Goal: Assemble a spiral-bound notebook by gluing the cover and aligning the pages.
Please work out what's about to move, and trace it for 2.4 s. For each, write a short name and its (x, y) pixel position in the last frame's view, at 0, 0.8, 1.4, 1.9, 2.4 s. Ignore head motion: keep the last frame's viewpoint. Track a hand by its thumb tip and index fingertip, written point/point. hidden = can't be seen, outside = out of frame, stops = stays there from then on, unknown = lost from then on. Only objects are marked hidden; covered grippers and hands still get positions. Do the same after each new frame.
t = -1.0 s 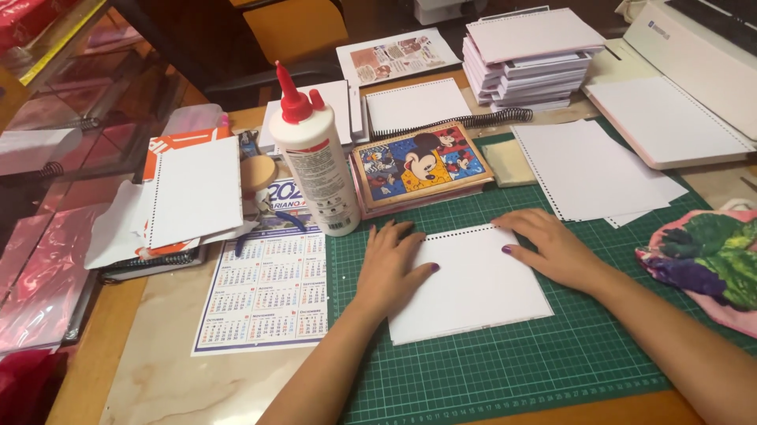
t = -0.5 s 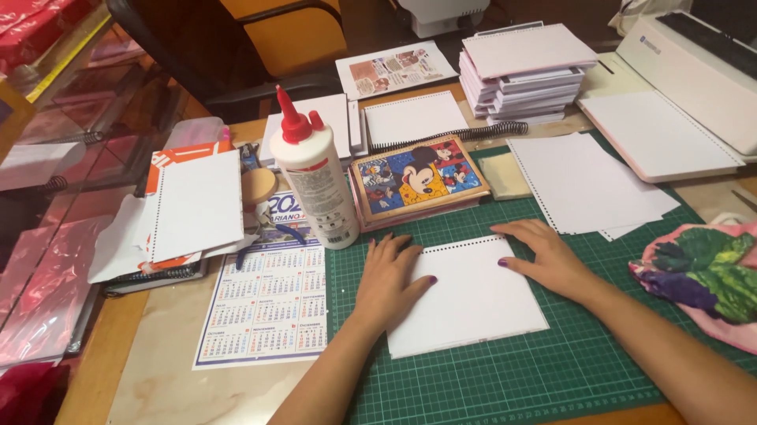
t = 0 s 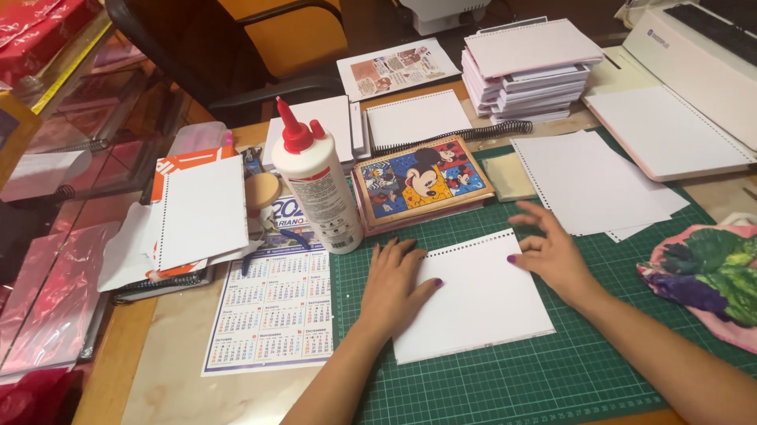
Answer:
white hole-punched sheet: (471, 296) (447, 190) (434, 193) (441, 194) (441, 194)
left hand: (440, 280)/(425, 252) (433, 277)/(413, 232) (454, 295)/(445, 256) (458, 314)/(461, 283) (386, 251)/(388, 244)
right hand: (511, 264)/(523, 206) (492, 163)/(517, 116) (459, 213)/(451, 202) (486, 273)/(477, 266) (485, 272)/(471, 261)

